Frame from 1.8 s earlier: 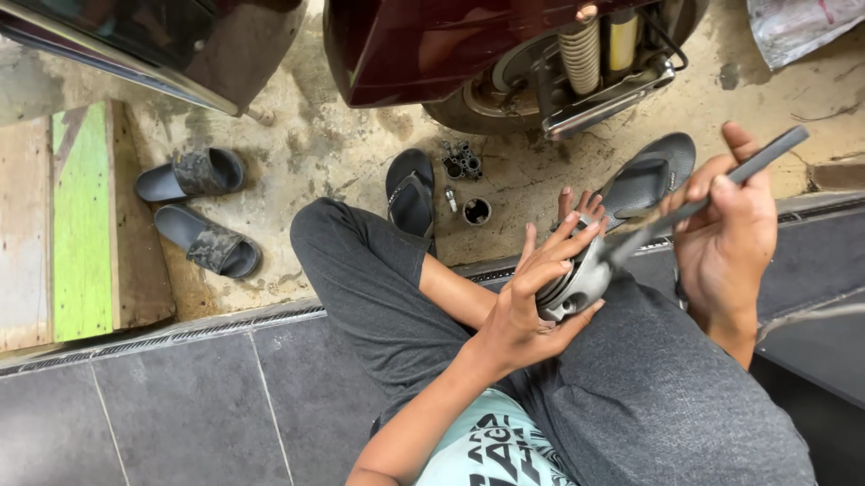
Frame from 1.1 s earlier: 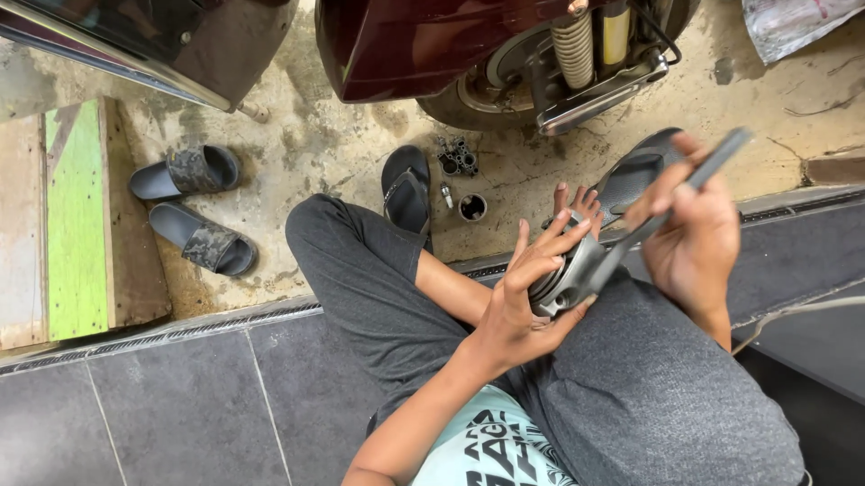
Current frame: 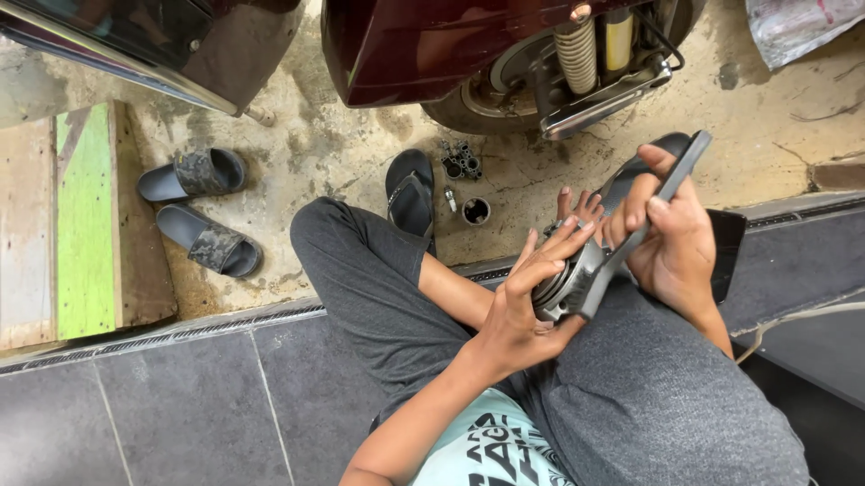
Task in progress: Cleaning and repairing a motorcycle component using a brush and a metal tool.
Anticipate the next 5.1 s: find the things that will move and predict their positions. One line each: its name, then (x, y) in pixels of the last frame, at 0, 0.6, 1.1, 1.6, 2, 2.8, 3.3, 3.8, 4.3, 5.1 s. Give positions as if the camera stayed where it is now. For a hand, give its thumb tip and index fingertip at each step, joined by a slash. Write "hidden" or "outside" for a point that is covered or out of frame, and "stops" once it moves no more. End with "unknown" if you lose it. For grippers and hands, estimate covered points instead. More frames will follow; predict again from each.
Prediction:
silver metal engine cover: (570, 281) (572, 282) (564, 281) (564, 283) (561, 281) (546, 270) (554, 279) stops
gray long-handled brush: (643, 225) (682, 189) (655, 203) (642, 228) (652, 212) (658, 208) (649, 217) (648, 228) (654, 234) (657, 218)
left hand: (591, 301)/(560, 274) (593, 301)/(561, 277) (589, 301)/(558, 277) (590, 302)/(560, 273) (588, 304)/(556, 275) (571, 290)/(523, 235) (576, 302)/(536, 240) (581, 314)/(547, 243) (589, 316)/(549, 241) (592, 317)/(552, 242)
right hand: (661, 194)/(661, 145) (677, 175)/(684, 142) (658, 186)/(658, 154) (659, 198)/(661, 160) (660, 195)/(656, 170) (660, 194)/(668, 173) (657, 200)/(666, 180) (653, 205)/(660, 184) (664, 204)/(673, 188) (662, 202)/(669, 186)

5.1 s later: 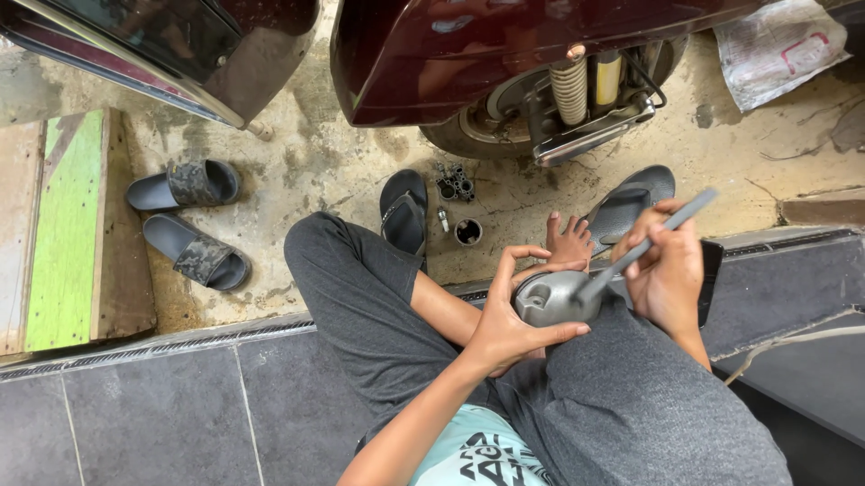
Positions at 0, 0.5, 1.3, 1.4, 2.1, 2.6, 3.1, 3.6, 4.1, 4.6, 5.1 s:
gray long-handled brush: (646, 244) (649, 255) (652, 246) (657, 254) (661, 246) (656, 250) (649, 264) (662, 254) (656, 251) stops
left hand: (588, 334)/(549, 262) (587, 336)/(555, 272) (581, 335)/(550, 282) (580, 332)/(550, 283) (578, 326)/(551, 282) (578, 326)/(551, 283) (576, 327)/(550, 283) (570, 334)/(547, 282) (571, 333)/(548, 281) (557, 345)/(546, 279) (564, 349)/(549, 279)
right hand: (650, 229)/(656, 215) (659, 228)/(667, 216) (664, 230)/(675, 219) (667, 229)/(676, 219) (669, 229)/(678, 222) (663, 233)/(672, 225) (659, 235)/(666, 226) (672, 229)/(681, 223) (662, 229)/(670, 223) (656, 229)/(666, 226) (658, 232)/(667, 234)

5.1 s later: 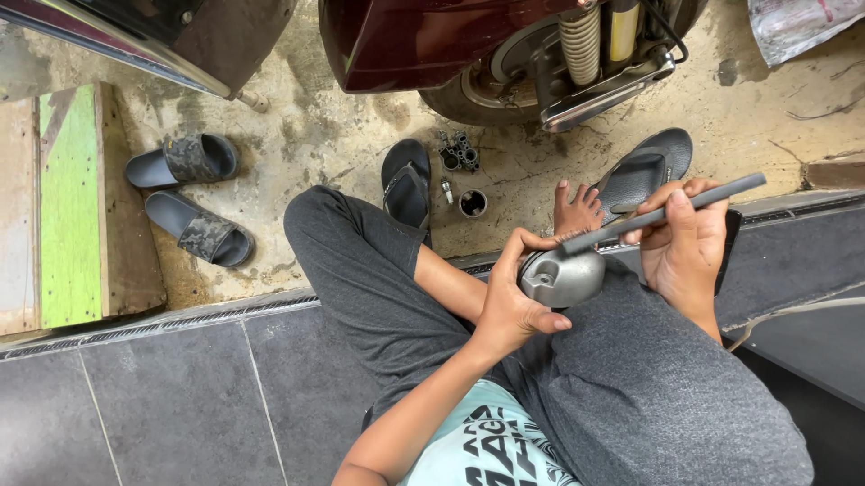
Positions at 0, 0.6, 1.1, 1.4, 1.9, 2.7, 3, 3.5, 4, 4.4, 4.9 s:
gray long-handled brush: (664, 213) (648, 239) (661, 231) (661, 221) (651, 238) (668, 218) (660, 225) (642, 239) (654, 238) (662, 229) (662, 242)
left hand: (566, 325)/(552, 252) (560, 322)/(555, 250) (564, 319)/(556, 251) (556, 315)/(555, 251) (540, 299)/(546, 253) (553, 307)/(548, 256) (558, 309)/(549, 257) stops
right hand: (670, 198)/(680, 200) (661, 205)/(673, 207) (664, 204)/(676, 205) (667, 204)/(679, 205) (658, 207)/(671, 206) (669, 198)/(681, 200) (661, 206)/(672, 207) (649, 204)/(660, 206) (659, 205)/(668, 207) (662, 210)/(673, 210) (670, 207)/(683, 211)

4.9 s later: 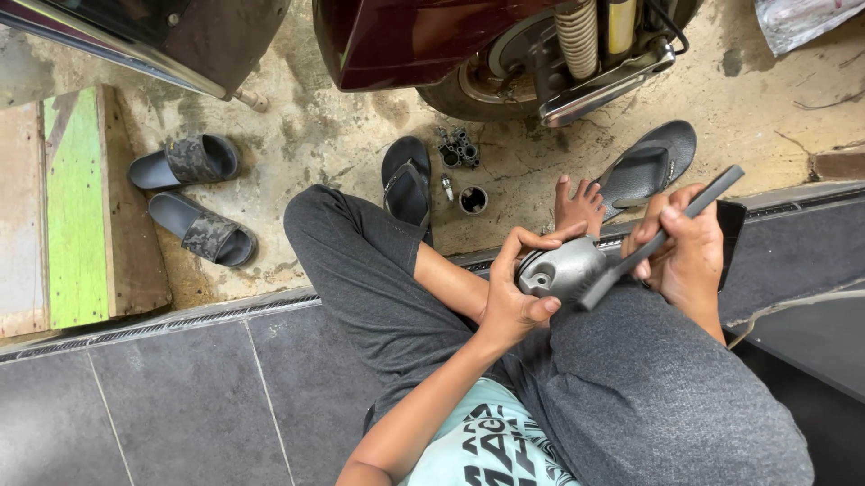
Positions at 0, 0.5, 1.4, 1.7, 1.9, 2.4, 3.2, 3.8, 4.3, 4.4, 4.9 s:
silver metal engine cover: (562, 270) (563, 268) (563, 268) (563, 268) (561, 268) (565, 271) (572, 269) (576, 271) (577, 268) stops
gray long-handled brush: (662, 236) (663, 234) (669, 233) (679, 214) (672, 219) (675, 213) (673, 234) (668, 220) (682, 224) (683, 239) (703, 233)
left hand: (556, 305)/(553, 251) (556, 304)/(552, 250) (555, 301)/(553, 249) (558, 298)/(552, 249) (556, 298)/(551, 249) (582, 308)/(558, 253) (587, 312)/(557, 235) (559, 283)/(553, 220) (551, 242)/(546, 217) (550, 248)/(542, 208) (558, 253)/(568, 179)
right hand: (670, 201)/(683, 204) (671, 200)/(683, 205) (677, 199)/(690, 202) (680, 195)/(694, 199) (677, 196)/(692, 199) (681, 195)/(692, 200) (677, 198)/(688, 205) (681, 198)/(688, 204) (687, 204)/(697, 205) (697, 208)/(707, 209) (716, 205)/(727, 209)

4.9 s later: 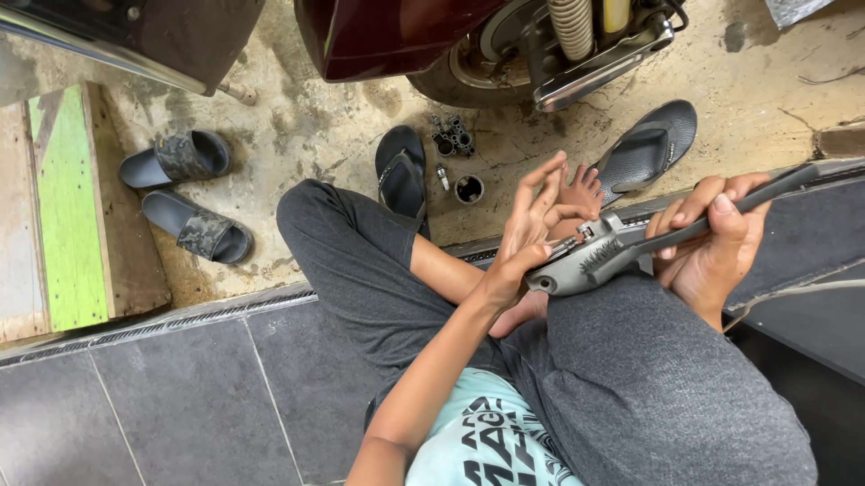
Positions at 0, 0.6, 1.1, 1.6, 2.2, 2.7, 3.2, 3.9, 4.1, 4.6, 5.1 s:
gray long-handled brush: (703, 224) (719, 212) (700, 221) (694, 234) (720, 226) (719, 239) (710, 247) (689, 243) (702, 228) (698, 237) (679, 239)
left hand: (553, 247)/(563, 170) (561, 226)/(610, 230) (559, 226)/(606, 229) (567, 227)/(609, 230) (571, 233)/(612, 234) (574, 239)/(611, 235) (572, 234)/(609, 235) (567, 236)/(602, 234) (564, 234)/(601, 233) (566, 236)/(599, 241) (550, 231)/(583, 248)
right hand: (717, 194)/(728, 198) (741, 187)/(745, 193) (704, 202)/(718, 204) (712, 195)/(722, 199) (737, 203)/(747, 205) (724, 216)/(744, 216) (719, 213)/(737, 215) (703, 207)/(721, 207) (700, 202)/(721, 204) (699, 211)/(718, 209) (697, 206)/(704, 206)

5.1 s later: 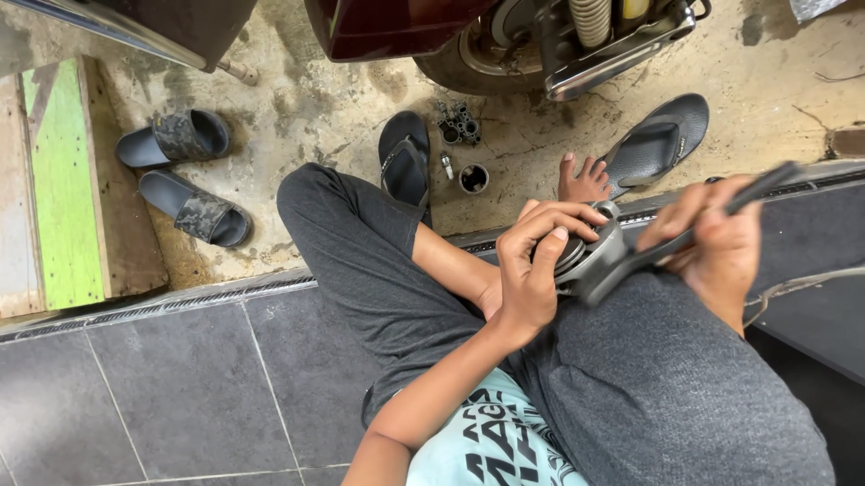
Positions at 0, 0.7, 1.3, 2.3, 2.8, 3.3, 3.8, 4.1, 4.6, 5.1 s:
gray long-handled brush: (691, 234) (744, 198) (729, 207) (736, 191) (711, 201) (688, 212) (690, 213) (688, 214) (701, 206) (682, 214)
right hand: (712, 200)/(719, 200) (752, 177)/(765, 183) (729, 188)/(751, 182) (747, 167)/(749, 170) (732, 171)/(743, 168) (708, 179)/(723, 175) (712, 181)/(726, 172) (705, 180)/(728, 171) (708, 179)/(730, 172) (703, 182)/(718, 174)

